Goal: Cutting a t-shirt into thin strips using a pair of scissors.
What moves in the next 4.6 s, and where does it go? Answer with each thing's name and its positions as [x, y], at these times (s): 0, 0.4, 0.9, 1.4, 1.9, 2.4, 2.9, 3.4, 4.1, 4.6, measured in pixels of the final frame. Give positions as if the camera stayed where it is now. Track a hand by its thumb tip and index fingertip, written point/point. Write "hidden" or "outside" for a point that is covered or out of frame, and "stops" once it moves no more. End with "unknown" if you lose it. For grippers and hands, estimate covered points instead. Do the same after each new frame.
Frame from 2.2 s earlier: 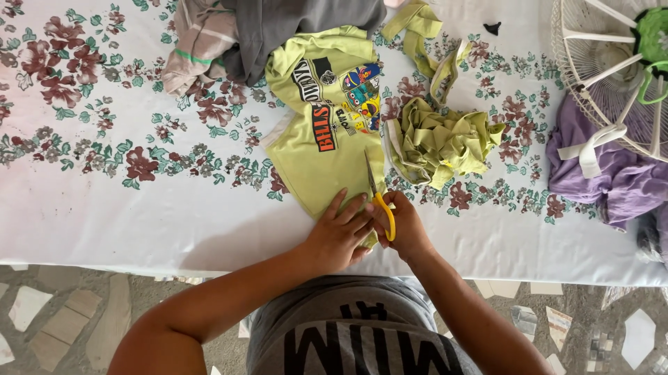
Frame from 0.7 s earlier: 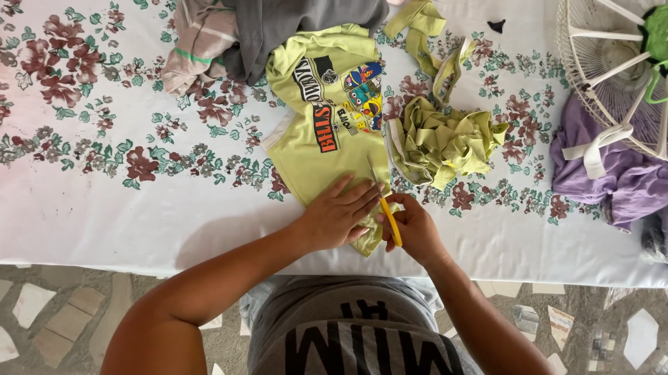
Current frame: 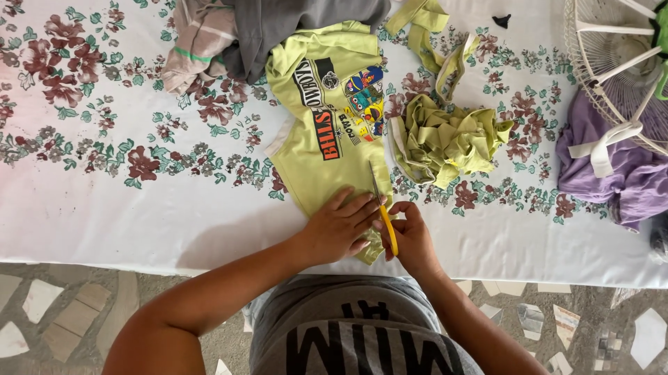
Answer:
yellow-handled scissors: [383, 209] [381, 205] [381, 201] [382, 212] [382, 217] [387, 214] [381, 211] [379, 206] [380, 198] [384, 191]
lime green printed t-shirt: [333, 133] [333, 135] [333, 136] [333, 148] [333, 151] [337, 148] [334, 148] [336, 151] stops
left hand: [367, 241]/[381, 211] [368, 245]/[376, 217] [367, 247]/[376, 219] [374, 265]/[383, 238] [379, 153]/[379, 125] [368, 224]/[358, 216] [365, 253]/[377, 225] [365, 258]/[375, 230] [367, 263]/[379, 232] [368, 266]/[386, 231]
right hand: [377, 223]/[392, 214] [375, 218]/[390, 212] [374, 214]/[388, 206] [375, 224]/[389, 215] [374, 229]/[381, 212] [381, 224]/[391, 218] [373, 225]/[388, 216] [371, 216]/[386, 211] [375, 208]/[388, 203] [378, 202]/[390, 194]

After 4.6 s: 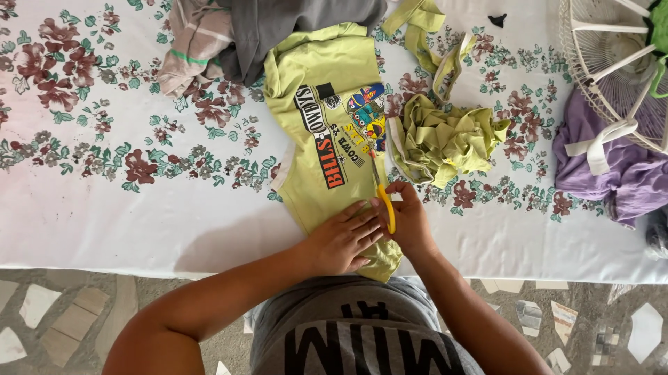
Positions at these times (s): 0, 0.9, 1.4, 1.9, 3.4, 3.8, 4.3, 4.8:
yellow-handled scissors: [381, 189] [376, 194] [376, 191] [377, 184] [377, 171] stops
lime green printed t-shirt: [333, 152] [334, 160] [332, 161] [332, 163] [334, 166] stops
left hand: [367, 263]/[384, 228] [366, 240]/[373, 210] [364, 243]/[373, 213] [365, 246]/[375, 214] [369, 257]/[381, 220] [372, 230]/[385, 204] [367, 227]/[373, 191] [369, 230]/[375, 194]
right hand: [375, 199]/[387, 192] [369, 203]/[384, 199] [370, 200]/[385, 198] [372, 192]/[385, 189] [371, 179]/[383, 177] [376, 182]/[389, 174] [372, 184]/[383, 184] [371, 181]/[384, 180]

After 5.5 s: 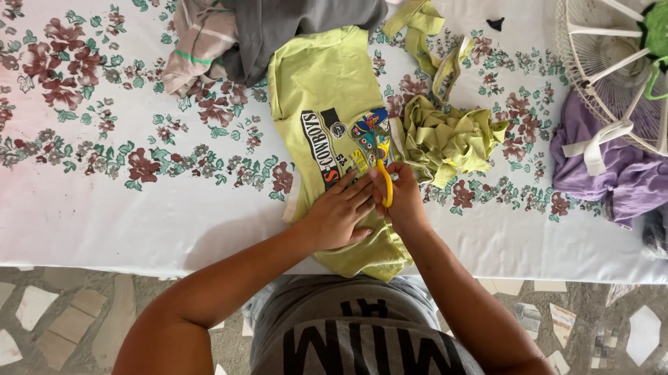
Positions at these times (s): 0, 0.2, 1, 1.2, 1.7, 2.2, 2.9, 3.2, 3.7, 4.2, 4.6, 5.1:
yellow-handled scissors: [380, 165] [380, 161] [383, 179] [382, 182] [381, 184] [382, 174] [381, 163] [379, 158] [377, 148] [381, 146] [380, 148] [381, 179]
lime green printed t-shirt: [336, 167] [337, 165] [333, 170] [334, 173] [336, 175] [335, 175] [336, 175] [335, 174] [335, 174] [335, 175] [333, 175] [335, 187]
left hand: [370, 230]/[376, 196] [370, 232]/[376, 197] [366, 222]/[375, 189] [366, 231]/[375, 196] [368, 239]/[378, 201] [368, 239]/[378, 200] [367, 239]/[379, 198] [367, 240]/[379, 198] [367, 243]/[379, 198] [374, 231]/[380, 199] [363, 230]/[383, 203] [368, 247]/[378, 233]
right hand: [376, 169]/[387, 170] [375, 167]/[387, 166] [380, 187]/[389, 182] [374, 191]/[388, 185] [372, 192]/[388, 188] [374, 180]/[385, 179] [374, 169]/[387, 165] [373, 165]/[386, 162] [368, 151]/[380, 153] [375, 153]/[386, 147] [374, 156]/[386, 150] [376, 186]/[386, 179]

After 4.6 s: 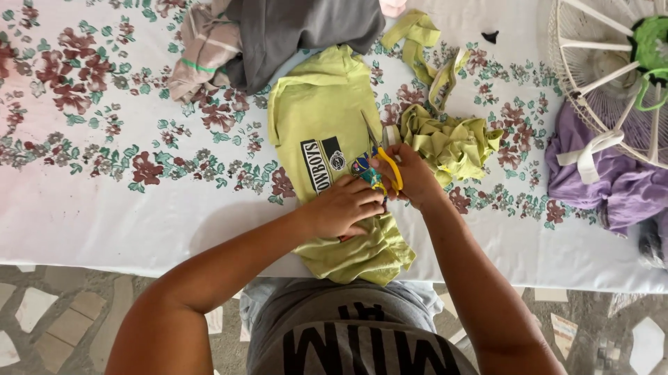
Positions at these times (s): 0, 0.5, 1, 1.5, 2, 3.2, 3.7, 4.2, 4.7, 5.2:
yellow-handled scissors: [381, 153] [382, 183] [384, 189] [381, 185] [380, 175] [376, 165] [372, 163] [374, 162] [384, 161] [384, 158]
lime green printed t-shirt: [335, 179] [336, 191] [336, 194] [336, 196] [337, 196] [335, 188] [331, 179] [334, 177] [336, 177] [333, 184]
left hand: [363, 233]/[383, 207] [368, 251]/[378, 236] [380, 232]/[382, 199] [377, 238]/[383, 200] [376, 242]/[384, 202] [356, 135]/[364, 119] [340, 93]/[343, 84] [354, 72]/[369, 69] [368, 193]/[371, 167] [369, 210]/[378, 176]
right hand: [375, 161]/[387, 156] [377, 191]/[386, 184] [379, 200]/[388, 190] [373, 196]/[388, 188] [373, 184]/[387, 181] [364, 175]/[376, 159] [364, 175]/[372, 158] [366, 174]/[374, 157] [378, 171]/[382, 166] [379, 166]/[386, 164]

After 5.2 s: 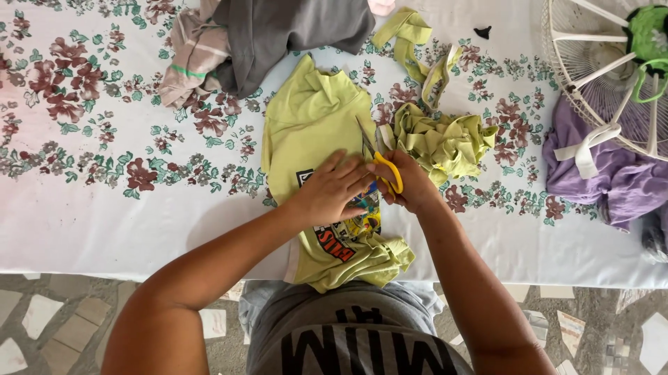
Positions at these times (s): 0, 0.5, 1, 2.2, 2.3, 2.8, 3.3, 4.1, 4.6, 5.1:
yellow-handled scissors: [378, 157] [377, 187] [376, 187] [373, 166] [373, 165] [369, 169] [370, 168] [369, 169] [367, 170] [375, 166]
lime green printed t-shirt: [327, 184] [329, 191] [329, 194] [329, 193] [329, 193] [329, 201] [330, 189] stops
left hand: [364, 210]/[372, 176] [372, 234]/[377, 199] [374, 243]/[378, 207] [370, 243]/[380, 208] [370, 244]/[379, 209] [360, 165]/[359, 159] [355, 112]/[351, 102] [365, 111]/[357, 104] [356, 100]/[369, 93] [364, 100]/[364, 97]
right hand: [372, 166]/[380, 164] [370, 196]/[381, 190] [368, 198]/[382, 191] [364, 174]/[378, 170] [363, 173]/[378, 170] [360, 181]/[376, 174] [360, 181]/[378, 175] [360, 182]/[377, 175] [358, 184]/[378, 176] [367, 177]/[381, 174]

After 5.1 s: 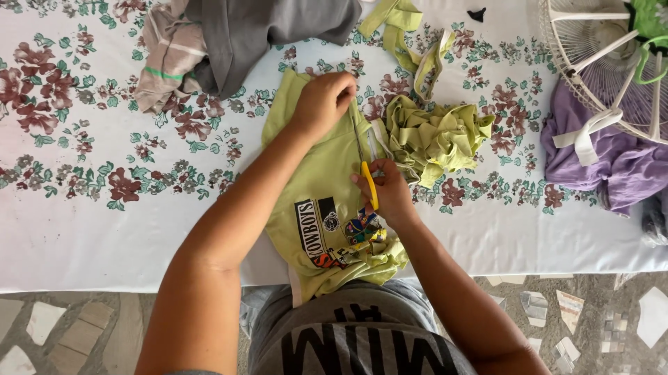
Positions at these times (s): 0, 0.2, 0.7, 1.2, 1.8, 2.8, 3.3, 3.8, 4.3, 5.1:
yellow-handled scissors: [364, 166] [368, 168] [375, 164] [369, 160] [367, 150] [359, 129] [360, 111] [358, 104] [368, 98] [386, 171]
left hand: [349, 98]/[349, 96] [358, 142]/[355, 138] [357, 206]/[363, 178] [362, 212]/[366, 174] [360, 213]/[366, 175] [360, 212]/[365, 173] [360, 214]/[369, 171] [359, 213]/[368, 171] [358, 212]/[369, 171] [340, 206]/[331, 158]
right hand: [357, 178]/[372, 173] [358, 178]/[371, 173] [370, 174]/[380, 171] [363, 173]/[375, 165] [359, 155]/[371, 155] [354, 130]/[352, 142] [361, 107]/[350, 128] [361, 100]/[349, 121] [370, 93]/[357, 111] [376, 188]/[385, 157]

